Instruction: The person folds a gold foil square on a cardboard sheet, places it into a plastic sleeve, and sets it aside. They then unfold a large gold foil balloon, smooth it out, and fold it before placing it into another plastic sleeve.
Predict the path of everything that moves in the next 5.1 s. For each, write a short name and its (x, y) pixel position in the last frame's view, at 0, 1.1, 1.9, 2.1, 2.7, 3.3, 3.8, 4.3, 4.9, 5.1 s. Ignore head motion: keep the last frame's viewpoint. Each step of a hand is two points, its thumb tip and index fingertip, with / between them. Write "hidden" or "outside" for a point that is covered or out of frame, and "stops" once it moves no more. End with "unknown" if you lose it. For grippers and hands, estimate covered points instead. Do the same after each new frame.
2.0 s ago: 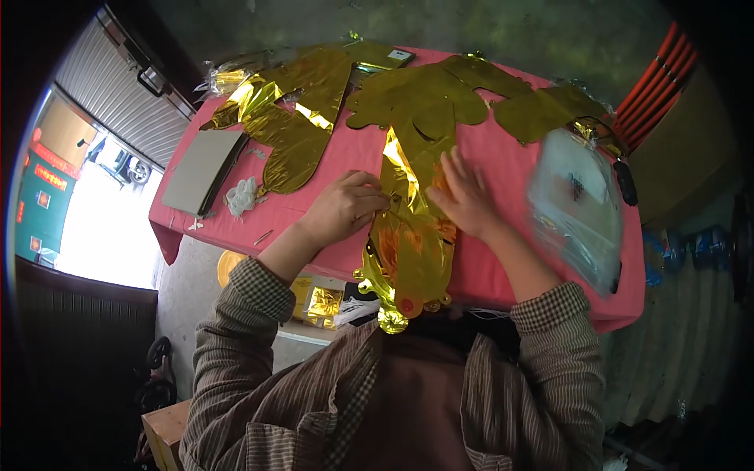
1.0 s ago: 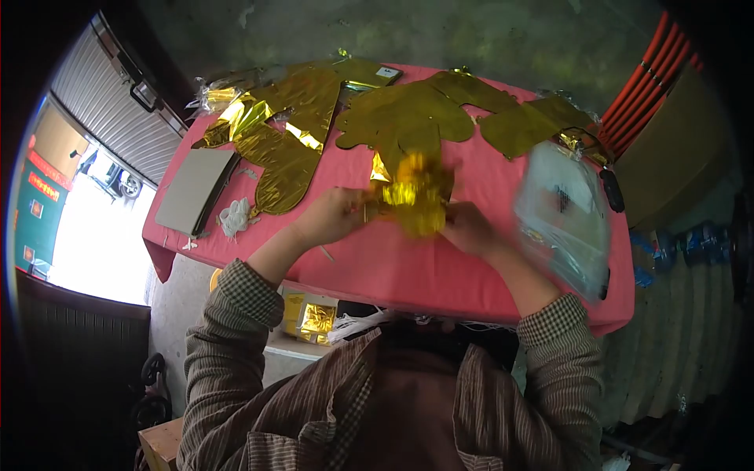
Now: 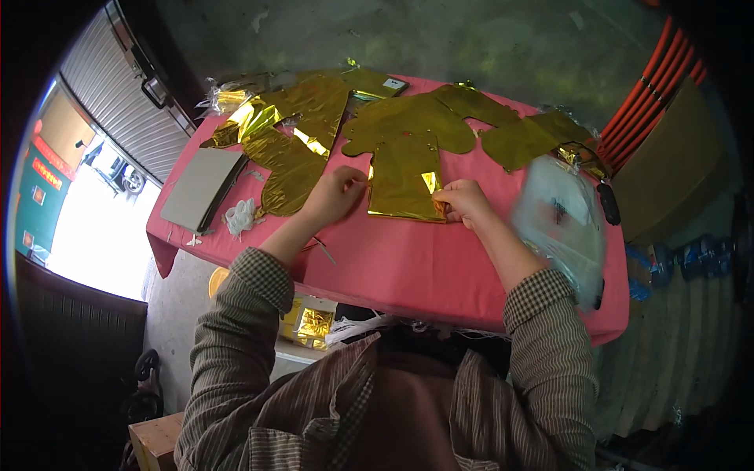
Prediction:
left hand: (365, 187)/(365, 184) (381, 195)/(371, 164) (381, 197)/(369, 154) (380, 196)/(369, 153) (364, 194)/(373, 181) (383, 175)/(375, 163) (379, 171)/(368, 161) (383, 166)/(371, 161) (381, 169)/(370, 167) (379, 178)/(362, 177)
right hand: (432, 194)/(437, 197) (438, 189)/(442, 189) (402, 231)/(409, 187) (402, 232)/(409, 188) unknown

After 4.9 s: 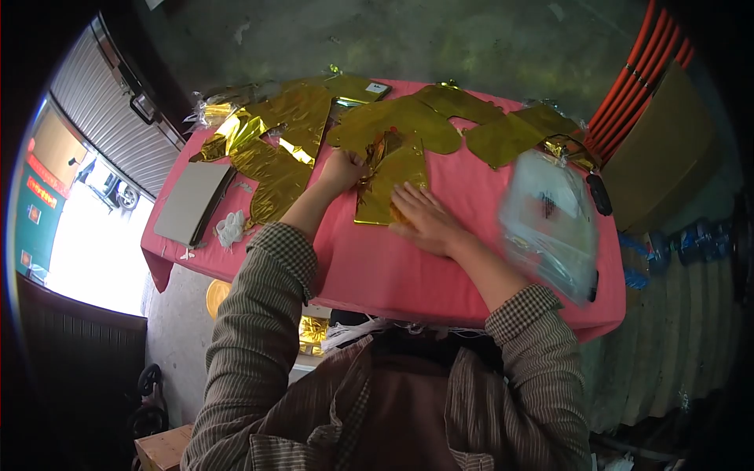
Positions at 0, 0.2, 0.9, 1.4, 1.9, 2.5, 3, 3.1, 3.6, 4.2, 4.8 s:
gold foil balloon: (392, 179) (392, 195) (389, 227) (389, 229) (391, 237) (386, 261) (387, 260) (387, 260) (381, 258) stops
left hand: (367, 174)/(355, 173) (364, 184)/(348, 183) (364, 216)/(354, 214) (359, 225)/(350, 223) (359, 226)/(350, 227) (344, 237)/(363, 224) (359, 281)/(371, 266) (360, 281)/(369, 267) (362, 280)/(370, 266) (337, 227)/(347, 219) (343, 232)/(354, 224)
right hand: (392, 225)/(395, 190) (426, 187)/(431, 168) (417, 215)/(422, 219) (418, 216)/(422, 219) (418, 219)/(417, 215) (426, 239)/(428, 238) (430, 238)/(430, 237) (441, 232)/(435, 227) (387, 267)/(386, 226) (388, 274)/(385, 230) (387, 273)/(386, 229)

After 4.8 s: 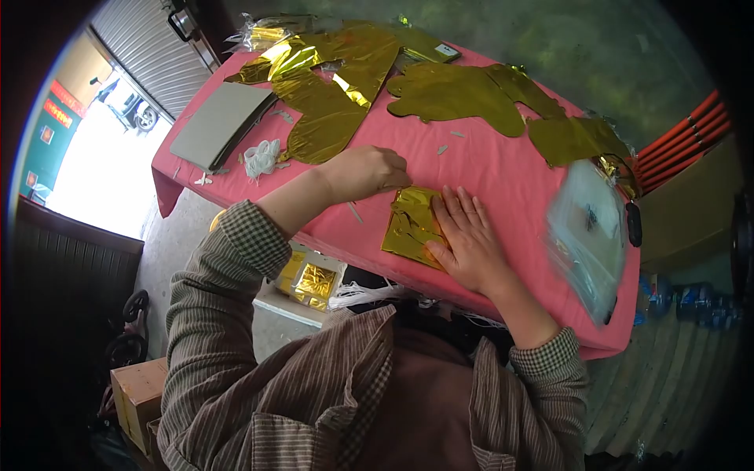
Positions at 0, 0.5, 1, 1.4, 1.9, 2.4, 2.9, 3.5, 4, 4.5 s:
gold foil balloon: (426, 227) (426, 228) (425, 228) (426, 227) (427, 228) (426, 227) (427, 227) (428, 227) (429, 235) (429, 263)
left hand: (393, 188)/(407, 182) (401, 190)/(399, 184) (392, 191)/(400, 184) (397, 202)/(410, 194) (401, 206)/(404, 198) (402, 205)/(410, 199) (399, 208)/(408, 200) (388, 223)/(407, 205) (381, 246)/(410, 211) (377, 279)/(405, 242)

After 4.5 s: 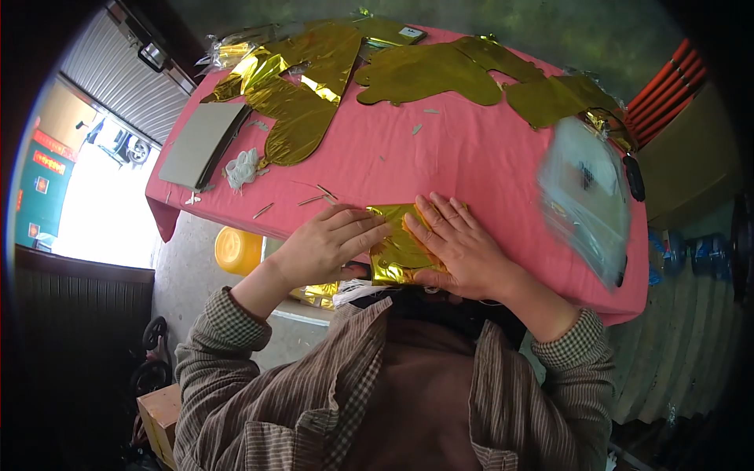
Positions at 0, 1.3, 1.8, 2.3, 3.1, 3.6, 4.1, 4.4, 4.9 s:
gold foil balloon: (415, 244) (444, 146) (439, 151) (443, 148) (442, 149) (443, 146) (443, 146) (482, 120) (504, 111)
grey cardboard sheet: (203, 144) (203, 144) (203, 144) (203, 144) (188, 144) (191, 141) (161, 118) (258, 126) (425, 192)
left hand: (365, 267)/(385, 226) (414, 169)/(427, 176) (366, 169)/(373, 170) (208, 162)/(207, 163) (246, 112)/(241, 101) (242, 102)/(232, 90) (190, 67)/(189, 63) (321, 13)/(317, 14) (449, 146)/(452, 136)
right hand: (415, 279)/(410, 214) (464, 163)/(456, 163) (458, 174)/(456, 177) (464, 167)/(465, 172) (465, 166)/(464, 172) (463, 165)/(461, 168) (463, 163)/(461, 169) (496, 144)/(489, 145) (520, 137)/(513, 139)

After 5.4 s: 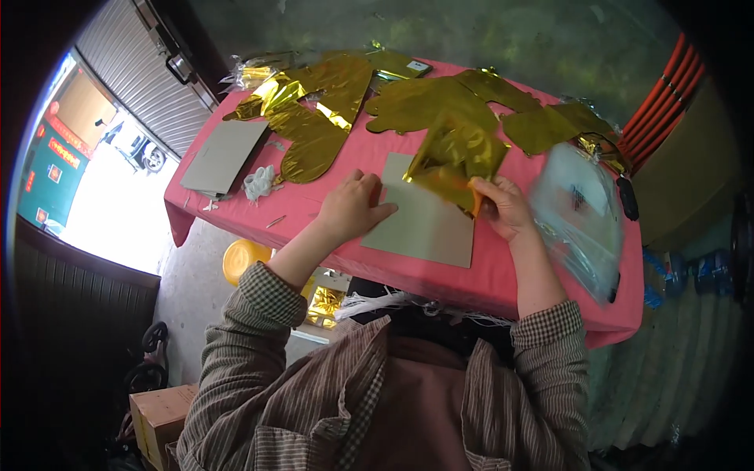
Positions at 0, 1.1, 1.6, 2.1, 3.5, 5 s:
gold foil balloon: (455, 162) (457, 172) (461, 179) (438, 196) (437, 200) (460, 209)
small white ribbon coil: hidden (307, 151) (431, 215) hidden hidden hidden
left hand: (388, 206)/(373, 189) (302, 148)/(303, 149) (407, 195)/(408, 184) (443, 224)/(451, 196) (420, 224)/(433, 183) (429, 246)/(450, 219)
right hand: (481, 174)/(478, 180) (479, 186)/(479, 190) (481, 190)/(478, 194) (455, 208)/(458, 210) (438, 208)/(457, 172) (457, 224)/(468, 187)

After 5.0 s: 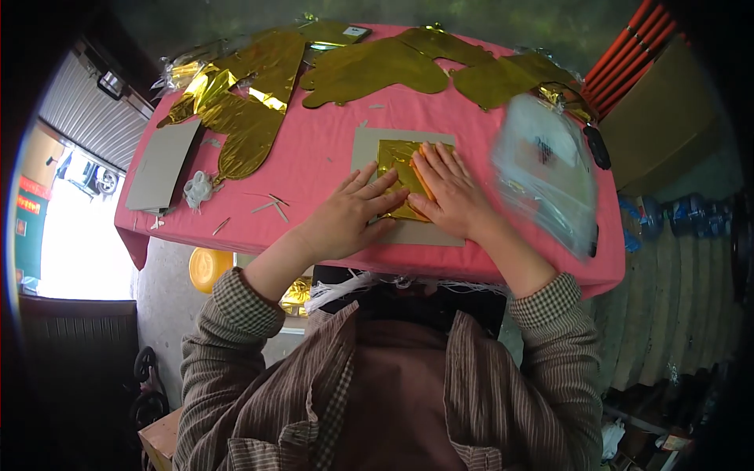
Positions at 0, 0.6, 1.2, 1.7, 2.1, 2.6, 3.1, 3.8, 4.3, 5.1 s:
gold foil balloon: (413, 180) (418, 178) (413, 178) (414, 182) (428, 164) (428, 164) (428, 164) (428, 164) hidden hidden
left hand: (386, 223)/(405, 190) (383, 221)/(401, 186) (383, 211)/(387, 144) (364, 219)/(387, 143) (363, 171)/(365, 127) (532, 184)/(535, 174) (526, 182)/(525, 182) (499, 140)/(506, 136) (534, 102)/(530, 102) (541, 97)/(538, 106)

